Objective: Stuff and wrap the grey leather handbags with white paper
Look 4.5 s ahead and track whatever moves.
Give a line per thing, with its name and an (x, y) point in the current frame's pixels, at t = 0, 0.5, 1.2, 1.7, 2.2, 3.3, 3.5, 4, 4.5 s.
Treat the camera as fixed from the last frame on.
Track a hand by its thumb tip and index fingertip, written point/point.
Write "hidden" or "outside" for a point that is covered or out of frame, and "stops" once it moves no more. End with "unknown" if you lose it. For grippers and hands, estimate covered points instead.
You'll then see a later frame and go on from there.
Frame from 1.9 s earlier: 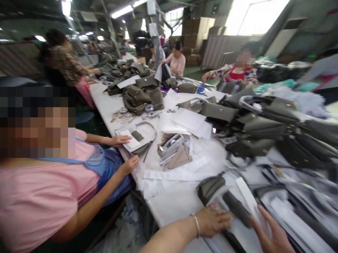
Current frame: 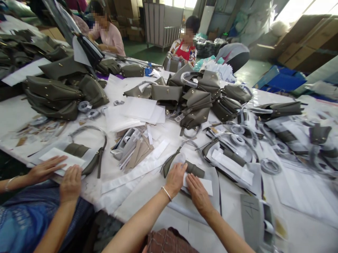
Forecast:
flat white foam pad: (198, 183) (198, 187) (192, 185) (192, 185) (190, 184) stops
left hand: (183, 171)/(185, 163) (191, 165)/(185, 161) unknown
right hand: (190, 186)/(185, 177) (183, 198)/(187, 181) unknown

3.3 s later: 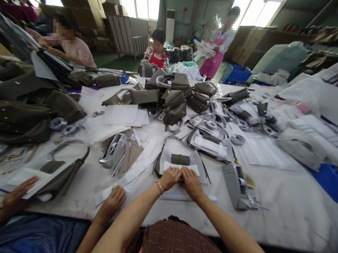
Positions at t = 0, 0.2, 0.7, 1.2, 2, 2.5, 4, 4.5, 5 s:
long folded white foam strip: (178, 197) (178, 197) (178, 197) (178, 197) (224, 201) (193, 181) (194, 181) hidden hidden
small bunch of white foam strips: hidden hidden hidden hidden hidden hidden (175, 135) (175, 136) (167, 137)
large bundle of white foam strips: (204, 50) (204, 50) (204, 50) (204, 50) (204, 50) (204, 50) (204, 50) (204, 87) (204, 111)
left hand: (179, 175)/(181, 173) (178, 175)/(180, 172) (182, 181)/(181, 169) (182, 176)/(181, 172) (181, 173)/(181, 172) (182, 173)/(181, 172) (180, 177)/(184, 171) stops
right hand: (183, 179)/(180, 170) (184, 177)/(181, 169) (185, 177)/(181, 169) (188, 185)/(183, 179) (217, 202)/(219, 204) (182, 177)/(183, 179) (179, 123)/(181, 122) unknown

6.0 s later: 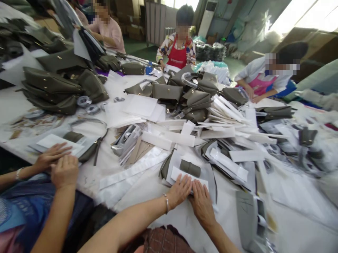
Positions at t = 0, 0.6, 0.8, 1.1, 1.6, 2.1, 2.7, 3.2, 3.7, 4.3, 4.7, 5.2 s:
grey leather handbag with tissue-covered flap: (189, 176) (191, 178) (193, 179) (192, 187) (190, 189) (189, 189) (189, 193) stops
flat white foam pad: (190, 181) (196, 181) (194, 183) (191, 192) (188, 194) (189, 193) (190, 200) (193, 201) stops
small bunch of white foam strips: (172, 136) (172, 136) (172, 136) (172, 136) (172, 136) (172, 136) (172, 136) (170, 131) (168, 127) stops
left hand: (190, 191)/(194, 183) (199, 186)/(198, 182) (199, 189)/(197, 186) (195, 200)/(195, 194) (192, 202)/(191, 199) (193, 200)/(193, 196) (189, 208)/(195, 202) (187, 208)/(192, 204) (191, 211)/(194, 204) (192, 211)/(195, 203) (191, 211)/(195, 204) (191, 209)/(195, 204)
right hand: (195, 196)/(192, 184) (194, 196)/(200, 181) (198, 194)/(200, 185) (199, 202)/(198, 197) (195, 204)/(194, 196) (197, 203)/(195, 198) (198, 220)/(192, 202) unknown

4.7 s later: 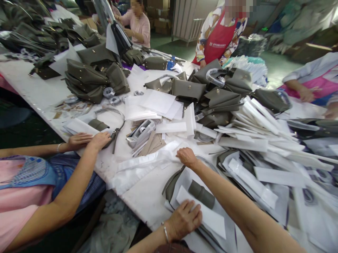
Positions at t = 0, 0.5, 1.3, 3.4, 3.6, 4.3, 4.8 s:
grey leather handbag with tissue-covered flap: (199, 203) (199, 203) (199, 203) (196, 197) (196, 198) (193, 196) (193, 196)
flat white foam pad: (201, 212) (201, 212) (201, 212) (192, 192) (196, 198) (192, 203) (192, 203)
long folded white foam strip: hidden hidden (213, 240) (207, 232) (212, 235) (187, 218) (187, 218)
translucent paper band: (173, 156) (175, 156) (205, 183) hidden (195, 231) (212, 206) (210, 205)
left hand: (197, 221)/(202, 214) (197, 219)/(202, 214) (197, 217)/(202, 211) (179, 199)/(195, 196) (187, 205)/(201, 205) (188, 213)/(202, 216) (185, 213)/(196, 213)
right hand: (176, 155)/(179, 157) (178, 154)/(180, 155) (219, 202)/(223, 205) unknown

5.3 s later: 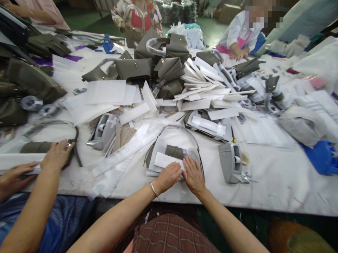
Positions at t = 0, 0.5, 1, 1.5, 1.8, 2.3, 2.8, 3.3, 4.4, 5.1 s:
translucent paper band: (187, 157) (187, 161) (188, 167) (188, 171) (192, 179) (185, 191) (186, 185) (185, 169) (185, 167) (188, 163)
right hand: (183, 170)/(182, 159) (188, 184)/(187, 170) (195, 193)/(193, 188) (184, 192)/(187, 195) (198, 190)/(202, 197) (186, 194)/(187, 204) (186, 191)/(183, 200) (187, 169)/(186, 178) (186, 172)/(184, 175) (187, 166)/(187, 169)

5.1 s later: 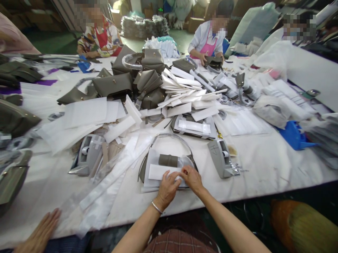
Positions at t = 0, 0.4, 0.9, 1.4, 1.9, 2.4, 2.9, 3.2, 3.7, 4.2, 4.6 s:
flat white foam pad: (167, 174) (167, 174) (167, 174) (167, 174) (167, 174) (167, 174) (167, 174) (169, 173) (167, 174) (174, 174) (174, 175)
long folded white foam strip: (167, 188) (167, 188) (167, 188) (167, 188) (167, 188) (167, 188) (167, 188) (172, 189) (168, 189) (173, 192) (176, 188)
piece of clear tape: hidden hidden hidden (233, 166) (236, 178) (182, 179) (179, 174) hidden hidden hidden hidden
left hand: (177, 182)/(181, 180) (182, 188)/(184, 183) (181, 187)/(183, 182) (180, 186)/(182, 181) (180, 186)/(182, 179) (181, 186)/(184, 180) (181, 186)/(184, 179) (182, 185)/(183, 180) (161, 178)/(161, 169) (166, 192)/(166, 177) (162, 188)/(166, 180)
right hand: (181, 172)/(182, 175) (179, 169)/(178, 161) (218, 159)/(215, 156) (235, 167)/(231, 167) (240, 184)/(238, 186) (184, 178)/(185, 180) (172, 171)/(175, 168) (180, 157)/(180, 149) (177, 173)/(174, 165) (171, 195)/(166, 179) (168, 187)/(166, 176)

